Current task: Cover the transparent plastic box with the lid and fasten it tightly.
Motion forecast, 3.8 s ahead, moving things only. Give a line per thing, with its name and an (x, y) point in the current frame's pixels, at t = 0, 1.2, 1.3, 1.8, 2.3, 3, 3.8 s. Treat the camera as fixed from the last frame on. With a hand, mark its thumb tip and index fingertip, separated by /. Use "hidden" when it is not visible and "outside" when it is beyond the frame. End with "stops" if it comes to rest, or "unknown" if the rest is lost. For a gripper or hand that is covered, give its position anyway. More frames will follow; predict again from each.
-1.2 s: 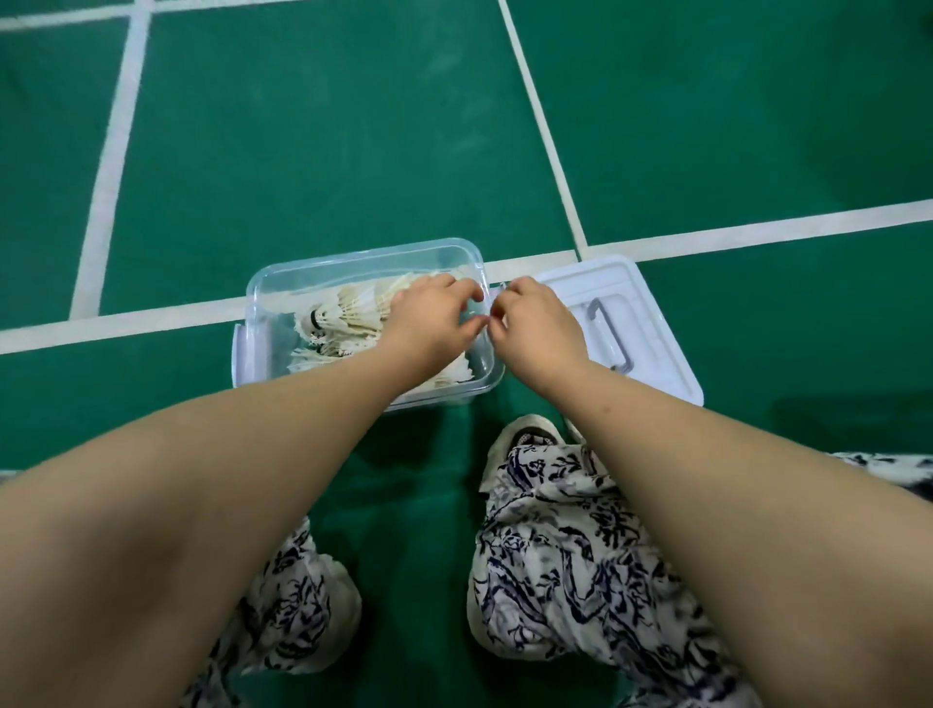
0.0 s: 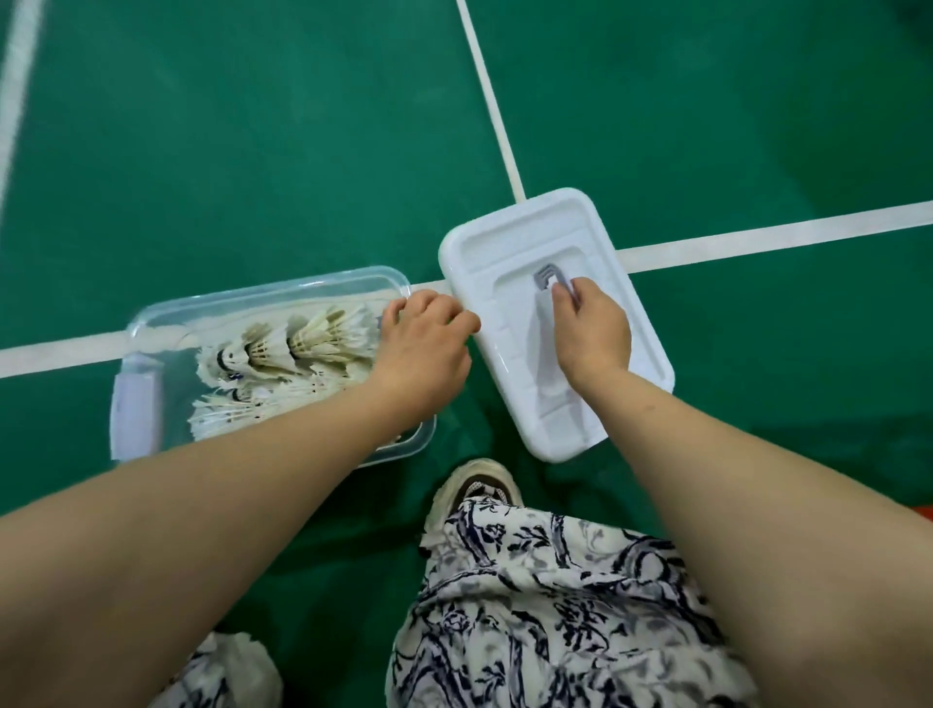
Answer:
white plastic lid with gray handle: (554, 323) (243, 395) (240, 389) (240, 386) (262, 384) (269, 384) (272, 383)
left hand: (458, 341)/(471, 322) (213, 421)/(171, 367) (211, 406)/(169, 355) (225, 377)/(178, 327) (230, 379)/(185, 328) (163, 367)/(86, 364) (134, 371)/(131, 416)
right hand: (564, 282)/(568, 317) (201, 368)/(242, 364) (201, 367)/(243, 361) (217, 359)/(270, 363) (343, 342)/(365, 282) (401, 313)/(482, 291) (405, 313)/(442, 333)

